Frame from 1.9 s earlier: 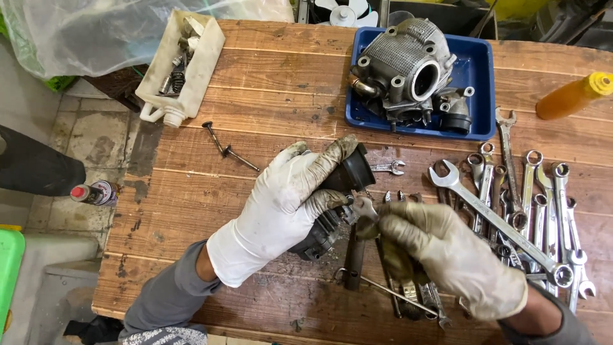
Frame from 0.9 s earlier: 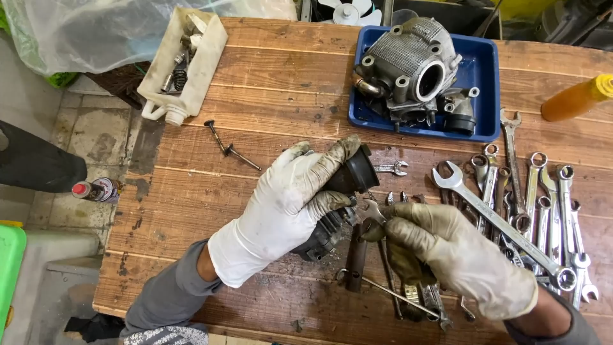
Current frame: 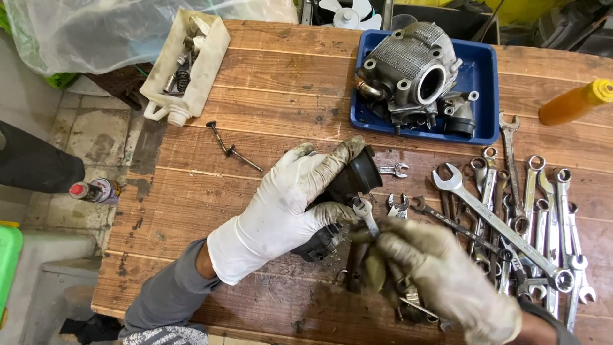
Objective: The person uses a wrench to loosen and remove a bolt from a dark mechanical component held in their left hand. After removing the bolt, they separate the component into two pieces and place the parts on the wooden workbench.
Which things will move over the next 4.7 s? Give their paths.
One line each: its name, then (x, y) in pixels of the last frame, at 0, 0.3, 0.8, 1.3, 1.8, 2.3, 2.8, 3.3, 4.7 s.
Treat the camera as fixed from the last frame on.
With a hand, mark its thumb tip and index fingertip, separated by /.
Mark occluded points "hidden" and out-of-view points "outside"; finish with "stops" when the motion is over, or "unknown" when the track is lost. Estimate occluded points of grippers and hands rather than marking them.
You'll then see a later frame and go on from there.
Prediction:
small silver combination wrench: (374, 229) (365, 232) (339, 265) (389, 210) (382, 211) (396, 198) (414, 181) (414, 184) (396, 198)
left hand: (356, 214)/(355, 145) (356, 215)/(356, 144) (346, 206)/(356, 147) (351, 208)/(354, 147) (349, 205)/(353, 146) (351, 213)/(349, 132) (354, 215)/(352, 145) (363, 198)/(354, 144) (357, 200)/(349, 145)
right hand: (380, 243)/(358, 251) (364, 240)/(344, 251) (340, 257)/(312, 255) (400, 217)/(376, 203) (389, 224)/(368, 215) (419, 237)/(391, 232) (393, 188)/(405, 143) (410, 195)/(423, 141) (407, 205)/(389, 203)

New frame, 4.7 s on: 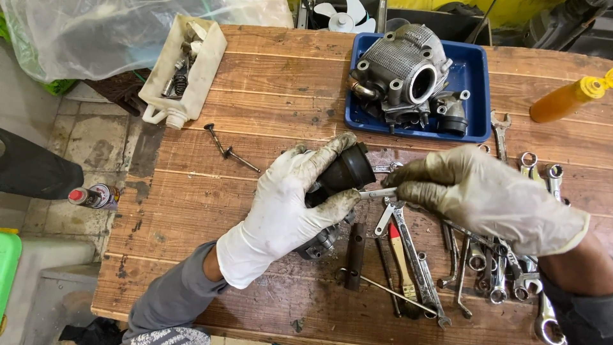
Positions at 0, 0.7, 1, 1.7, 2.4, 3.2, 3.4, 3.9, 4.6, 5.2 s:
small silver combination wrench: (391, 192) (393, 226) (392, 203) (386, 198) (390, 213) (373, 222) (352, 252) (388, 205) (354, 233) (390, 208)
left hand: (353, 193)/(344, 140) (343, 181)/(349, 141) (352, 192)/(347, 141) (354, 194)/(345, 140) (348, 187)/(348, 141) (354, 193)/(343, 141) (343, 178)/(349, 139) (352, 192)/(346, 142) (356, 195)/(343, 141) (352, 191)/(347, 142)
right hand: (401, 197)/(384, 196) (410, 240)/(385, 239) (409, 211)/(391, 214) (398, 203)/(393, 222) (405, 218)/(397, 234) (380, 230)/(377, 246) (362, 264)/(344, 272) (403, 208)/(392, 221) (356, 256)/(341, 265) (406, 217)/(384, 220)

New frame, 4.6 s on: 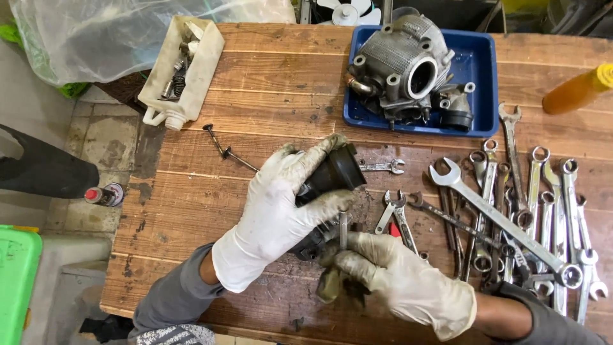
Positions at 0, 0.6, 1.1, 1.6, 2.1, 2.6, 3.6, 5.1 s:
small silver combination wrench: (344, 237) (382, 211) (376, 196) (380, 224) (381, 204) (374, 193) (379, 209) (376, 202)
left hand: (344, 199)/(332, 142) (339, 194)/(335, 143) (341, 197)/(331, 143) (329, 189)/(333, 142) (340, 200)/(332, 145) (341, 201)/(332, 143) (335, 195)/(333, 147) (338, 201)/(330, 146)
right hand: (345, 261)/(331, 270) (398, 221)/(377, 223) (389, 199)/(382, 217) (398, 240)/(379, 252) (396, 206)/(383, 216) (389, 192)/(387, 211) (395, 213)/(380, 225) (390, 206)/(382, 219)

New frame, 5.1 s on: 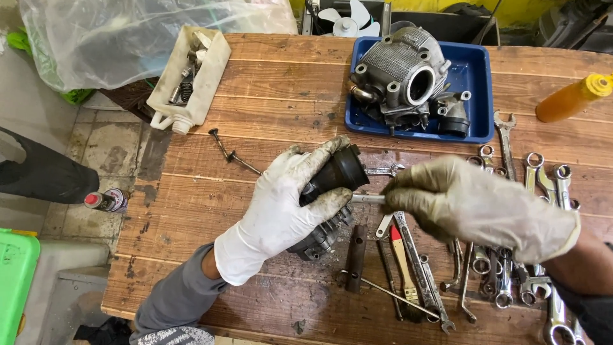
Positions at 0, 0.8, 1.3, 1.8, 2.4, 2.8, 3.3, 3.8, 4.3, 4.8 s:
small silver combination wrench: (379, 199) (380, 228) (378, 197) (347, 231) (379, 210) (376, 193) (370, 189) (375, 196) (398, 215) (375, 198)
left hand: (343, 196)/(336, 145) (336, 184)/(338, 144) (343, 195)/(336, 143) (344, 187)/(338, 143) (342, 196)/(336, 147) (347, 202)/(338, 145) (347, 198)/(336, 145) (347, 195)/(336, 145) (334, 180)/(341, 141) (341, 197)/(334, 142)
right hand: (393, 202)/(385, 215) (395, 246)/(372, 255) (392, 199)/(382, 211) (342, 252)/(332, 267) (392, 218)/(390, 239) (385, 193)/(386, 212) (383, 182)/(378, 193) (390, 201)/(379, 208) (418, 241)/(392, 244) (386, 203)/(381, 215)

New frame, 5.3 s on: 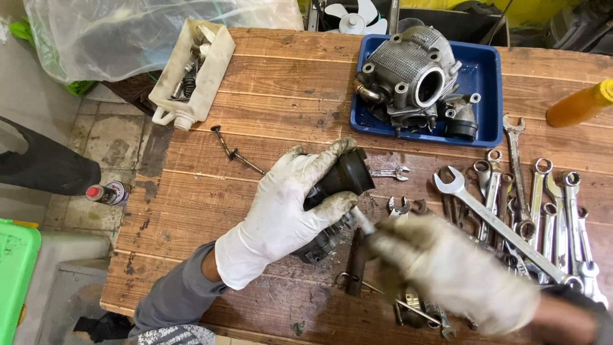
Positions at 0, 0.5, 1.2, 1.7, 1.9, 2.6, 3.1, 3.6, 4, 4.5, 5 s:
small silver combination wrench: (367, 226) (385, 224) (376, 194) (369, 237) (389, 222) (377, 204) (367, 242) (379, 211) (376, 206) (379, 238) (375, 212)
left hand: (348, 199)/(341, 145) (341, 191)/(347, 145) (350, 200)/(343, 146) (343, 190)/(345, 143) (340, 189)/(343, 143) (347, 198)/(341, 145) (342, 191)/(343, 145) (342, 196)/(342, 146) (346, 200)/(339, 146) (341, 189)/(343, 145) (345, 200)/(340, 146)
right hand: (373, 242)/(369, 257) (401, 236)/(383, 244) (388, 191)/(377, 194) (379, 255)/(359, 266) (403, 237)/(385, 243) (389, 206)/(389, 228) (363, 261)/(349, 270) (389, 217)/(382, 234) (392, 212)/(386, 234) (386, 259)/(368, 268) (381, 218)/(385, 241)

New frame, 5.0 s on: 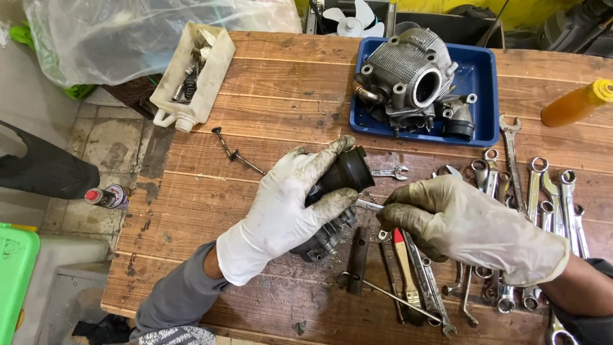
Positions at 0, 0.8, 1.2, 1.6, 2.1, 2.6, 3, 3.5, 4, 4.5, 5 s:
small silver combination wrench: (377, 208) (398, 231) (379, 213) (375, 197) (379, 216) (369, 227) (392, 220) (423, 213) (438, 217) (370, 236) (434, 217)
dark finned cylinder head with rubber intake: (329, 203) (328, 207) (324, 210) (324, 210) (327, 205) (331, 202) (327, 209) (321, 208) (309, 210) (320, 207) (303, 208)
left hand: (349, 196)/(343, 144) (345, 189)/(345, 144) (339, 189)/(344, 144) (347, 200)/(344, 143) (354, 192)/(338, 148) (355, 189)/(340, 143) (344, 190)/(343, 145) (338, 189)/(338, 141) (335, 190)/(337, 140) (336, 190)/(342, 140) (304, 181)/(320, 129)
right hand: (384, 213)/(387, 237) (405, 250)/(380, 256) (394, 219)/(379, 232) (387, 198)/(382, 209) (391, 213)/(377, 212) (381, 232)/(375, 238) (405, 232)/(393, 221) (440, 244)/(430, 207) (445, 235)/(439, 206) (375, 246)/(350, 252) (440, 237)/(442, 204)

